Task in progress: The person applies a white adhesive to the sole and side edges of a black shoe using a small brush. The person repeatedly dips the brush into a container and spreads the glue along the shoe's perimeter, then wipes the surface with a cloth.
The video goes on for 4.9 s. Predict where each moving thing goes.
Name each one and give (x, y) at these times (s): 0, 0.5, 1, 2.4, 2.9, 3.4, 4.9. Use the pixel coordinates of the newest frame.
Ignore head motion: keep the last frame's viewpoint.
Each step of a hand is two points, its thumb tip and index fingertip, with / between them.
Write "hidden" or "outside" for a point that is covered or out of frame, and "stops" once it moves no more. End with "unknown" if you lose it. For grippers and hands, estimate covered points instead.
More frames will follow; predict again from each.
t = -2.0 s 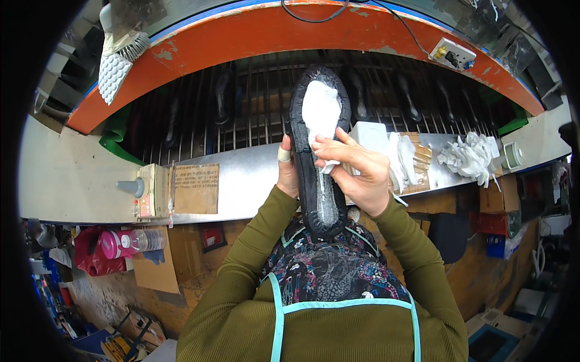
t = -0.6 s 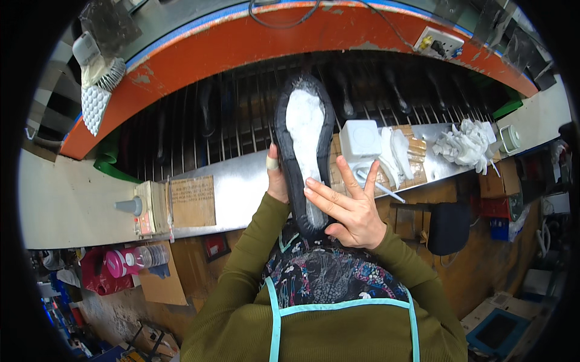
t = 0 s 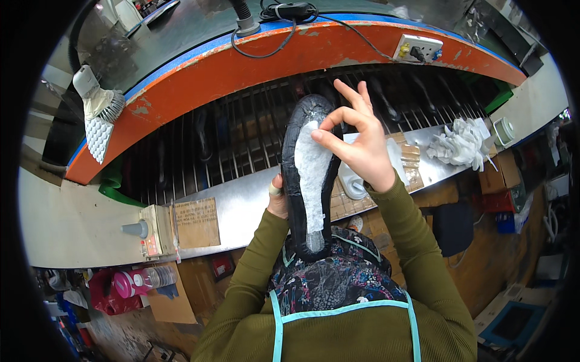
black shoe: (311, 177) (312, 177) (308, 178) (310, 185) (306, 182) (304, 180) (248, 130)
white sole filler pad: (312, 170) (317, 162) (309, 161) (310, 167) (303, 162) (306, 169) (242, 124)
small white glue brush: (375, 207) (375, 207) (375, 207) (360, 173) (326, 204) (320, 120) hidden
left hand: (275, 175)/(309, 151) (276, 170)/(310, 149) (269, 168)/(305, 153) (277, 170)/(308, 163) (267, 172)/(303, 160) (266, 176)/(300, 160) (260, 181)/(272, 176)
right hand: (316, 138)/(325, 130) (321, 123)/(327, 108) (336, 206)/(331, 160) (367, 183)/(366, 182) (341, 209)/(340, 200) (335, 132)/(339, 127) (318, 128)/(328, 102)

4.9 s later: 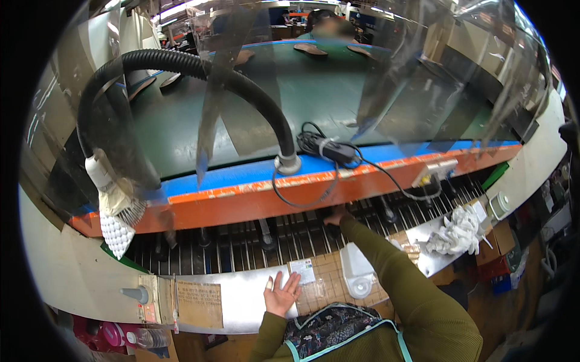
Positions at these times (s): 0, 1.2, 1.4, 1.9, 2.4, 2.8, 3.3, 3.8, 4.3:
small white glue brush: hidden (375, 286) (371, 286) (370, 295) (366, 309) (367, 281) (371, 287) (367, 305) (359, 309)
black shoe on teal last: (333, 224) (252, 302) (231, 308) (302, 311) (336, 301) (340, 312) (337, 315) (336, 310) (331, 303)
left hand: (268, 276)/(279, 270) (269, 343)/(222, 281) (270, 315)/(234, 286) (279, 311)/(257, 280) (332, 298)/(330, 303) (334, 319)/(334, 319) (331, 319)/(332, 325) (331, 307)/(331, 313) (329, 298)/(325, 304)
right hand: (325, 223)/(336, 198) (374, 288)/(375, 285) (373, 287)/(374, 285) (372, 291)/(369, 294) (369, 316)/(373, 308) (370, 289)/(374, 279) (373, 289)/(373, 283) (373, 308)/(372, 302) (367, 320)/(364, 312)

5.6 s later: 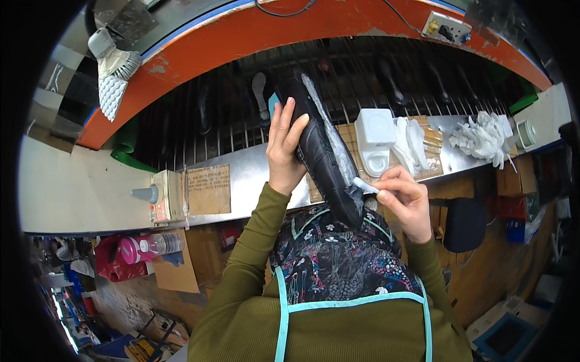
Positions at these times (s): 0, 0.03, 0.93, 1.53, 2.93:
small white glue brush: (371, 188) (371, 190) (371, 149) (385, 170) (385, 127)
black shoe on teal last: (323, 149) (323, 150) (333, 144) (334, 137) (370, 154)
left hand: (321, 142)/(309, 117) (321, 142)/(309, 116) (327, 139)/(325, 111) (327, 132)/(321, 97) (377, 207)/(385, 164)
right hand: (375, 192)/(371, 183) (376, 195)/(372, 185) (378, 156)/(376, 146) (389, 175)/(387, 165) (386, 132)/(384, 120)

